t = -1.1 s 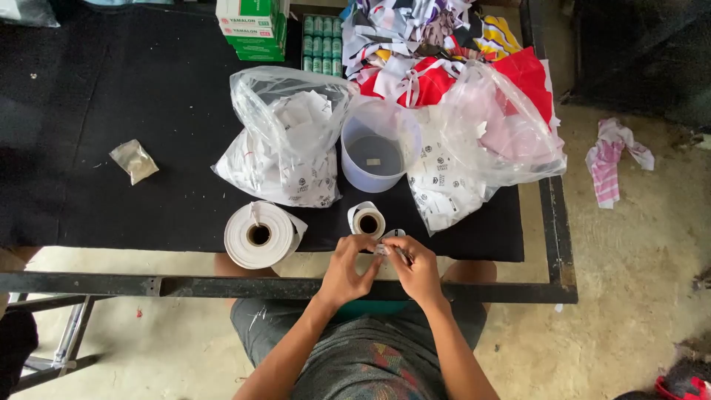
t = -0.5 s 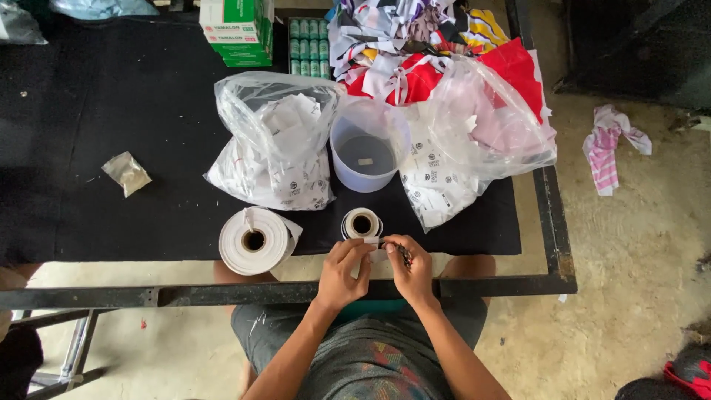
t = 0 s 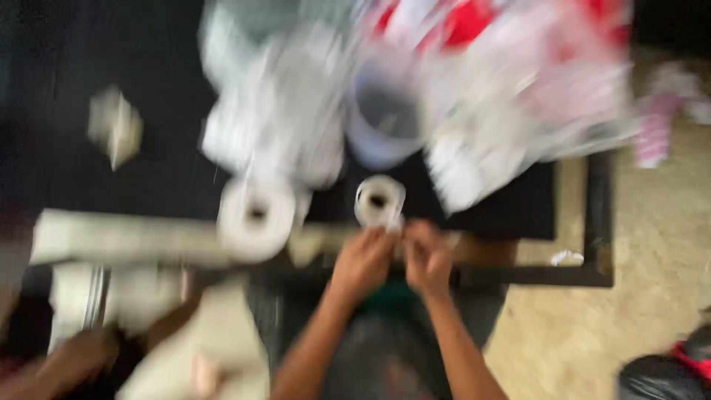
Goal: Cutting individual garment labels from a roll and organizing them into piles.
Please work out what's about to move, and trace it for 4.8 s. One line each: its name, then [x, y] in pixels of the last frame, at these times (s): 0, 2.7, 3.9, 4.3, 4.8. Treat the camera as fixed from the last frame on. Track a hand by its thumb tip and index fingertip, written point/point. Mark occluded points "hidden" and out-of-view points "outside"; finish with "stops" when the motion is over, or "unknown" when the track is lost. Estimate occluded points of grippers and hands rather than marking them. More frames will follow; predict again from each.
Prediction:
small white label roll: [379, 201] [379, 201] [358, 236] stops
black and red thread snips: [409, 247] hidden [410, 235] [399, 229] [401, 242]
white garment label with black stripe: hidden [370, 258] [381, 239] [373, 234] [362, 238]
left hand: [389, 245]/[400, 239] [368, 274]/[374, 256] [377, 269]/[374, 249] [371, 272]/[360, 257] [362, 271]/[371, 251]
right hand: [407, 236]/[405, 235] [697, 336]/[689, 327] [381, 231]/[384, 233] [378, 228]/[382, 227] [385, 246]/[391, 238]

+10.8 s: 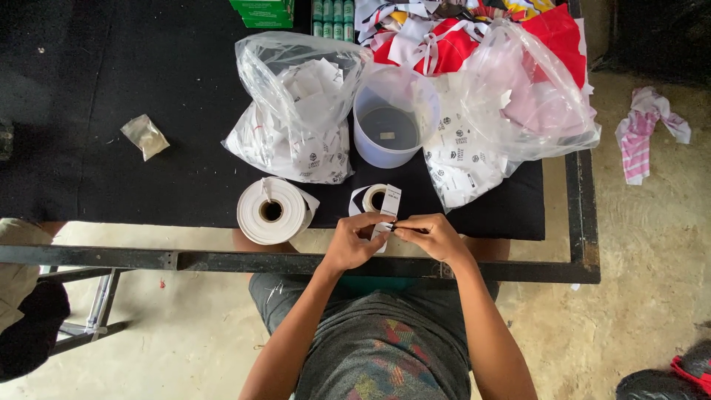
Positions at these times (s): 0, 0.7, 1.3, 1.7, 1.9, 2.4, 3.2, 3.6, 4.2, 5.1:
black and red thread snips: [410, 229] [407, 226] [410, 225] [409, 223] [406, 224] [433, 223] [436, 229] [434, 230] [427, 227] [426, 220]
white garment label with black stripe: [390, 204] [387, 205] [387, 215] [376, 195] [381, 193] [387, 211] [380, 195] [379, 210] [387, 206] [396, 208]
left hand: [389, 238]/[397, 219] [381, 235]/[392, 202] [381, 228]/[382, 220] [383, 219]/[389, 197] [384, 226]/[385, 187] [381, 225]/[395, 208] [387, 231]/[381, 191] [385, 224]/[392, 218] [388, 236]/[388, 202] [393, 237]/[398, 202]
right hand: [395, 230]/[388, 228] [395, 232]/[391, 222] [397, 230]/[391, 220] [399, 229]/[393, 219] [402, 226]/[395, 216] [421, 228]/[412, 211] [417, 236]/[410, 220] [415, 235]/[406, 219] [410, 232]/[402, 219] [408, 222]/[396, 215]

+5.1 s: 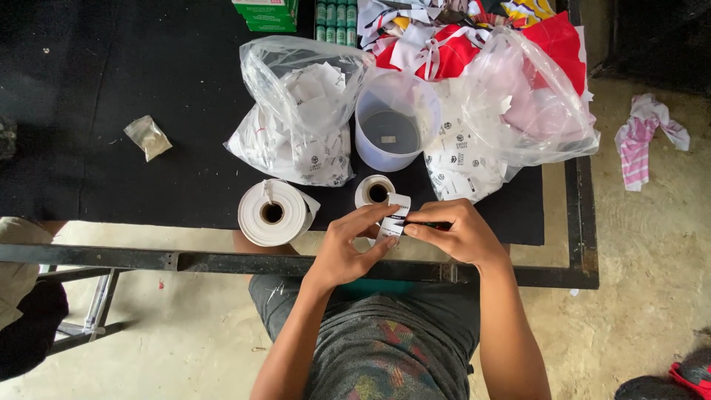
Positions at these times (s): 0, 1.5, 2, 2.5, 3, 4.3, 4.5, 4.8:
white garment label with black stripe: [397, 211] [398, 210] [396, 207] [399, 200] [393, 198] [374, 183] [372, 180] [387, 188]
left hand: [393, 240]/[398, 205] [393, 240]/[398, 206] [393, 240]/[397, 199] [390, 240]/[392, 193] [386, 215]/[391, 200] [388, 220]/[382, 186] [385, 218]/[379, 183] [391, 224]/[394, 191]
right hand: [408, 225]/[396, 218] [406, 223]/[393, 219] [406, 228]/[396, 220] [403, 219]/[405, 217] [399, 215]/[396, 214] [393, 222]/[394, 222] [401, 216]/[395, 212] [413, 221]/[402, 215]

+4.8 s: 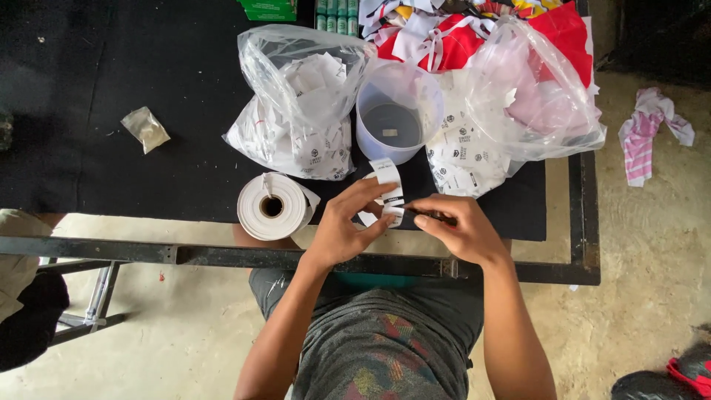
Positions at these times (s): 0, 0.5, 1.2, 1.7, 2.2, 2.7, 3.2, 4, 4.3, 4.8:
black and red thread snips: [429, 213] [429, 221] [429, 222] [430, 222] [443, 208] [432, 207] [430, 206] [424, 217] [420, 223] [424, 226]
white garment label with black stripe: [389, 182] [398, 196] [401, 196] [401, 197] [397, 193] [404, 194] [402, 199] [388, 193] [395, 203] [396, 209]
left hand: [393, 219]/[396, 185] [391, 230]/[403, 200] [393, 234]/[407, 203] [392, 233]/[408, 202] [388, 232]/[398, 187] [383, 215]/[379, 190] [384, 218]/[381, 191] [390, 224]/[394, 193] [392, 228]/[401, 200] [394, 230]/[404, 204]
right hand: [415, 216]/[403, 210] [411, 220]/[400, 223] [410, 220]/[398, 221] [410, 219]/[400, 221] [414, 223]/[413, 217] [403, 210]/[409, 220] [404, 207]/[410, 225] [411, 213]/[400, 203] [408, 219]/[394, 216] [407, 223]/[393, 222]

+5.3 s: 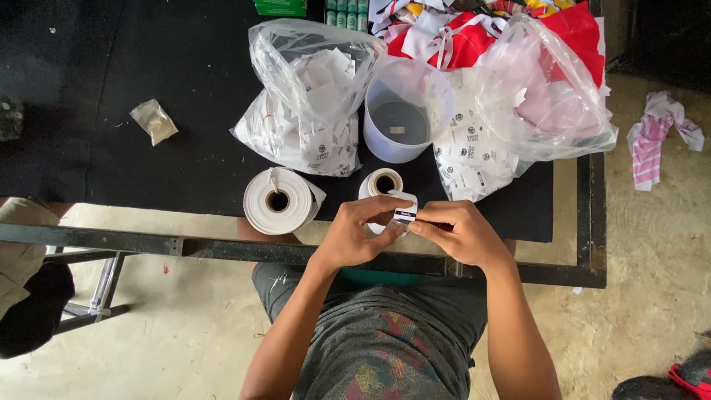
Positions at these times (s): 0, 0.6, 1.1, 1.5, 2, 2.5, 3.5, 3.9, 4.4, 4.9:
black and red thread snips: [431, 224] [433, 225] [433, 225] [429, 219] [446, 186] [443, 175] [406, 243] [407, 242] [410, 242] [421, 241]
white garment label with black stripe: [405, 208] [408, 209] [408, 206] [405, 193] [419, 185] [416, 175] [410, 130] [407, 137] [403, 131] [397, 123]
left hand: [400, 230]/[413, 204] [402, 229]/[415, 203] [402, 230]/[414, 203] [397, 226]/[409, 191] [400, 220]/[413, 214] [397, 193]/[395, 175] [406, 112]/[405, 117] [401, 121]/[401, 120] [416, 114]/[408, 115] [388, 232]/[385, 228]
right hand: [413, 223]/[401, 222] [414, 220]/[402, 220] [414, 219]/[405, 226] [415, 222]/[410, 216] [413, 188]/[427, 215] [418, 174]/[419, 173] [404, 244]/[408, 239] [403, 237]/[405, 239] [404, 237]/[407, 241] [419, 231]/[416, 245]

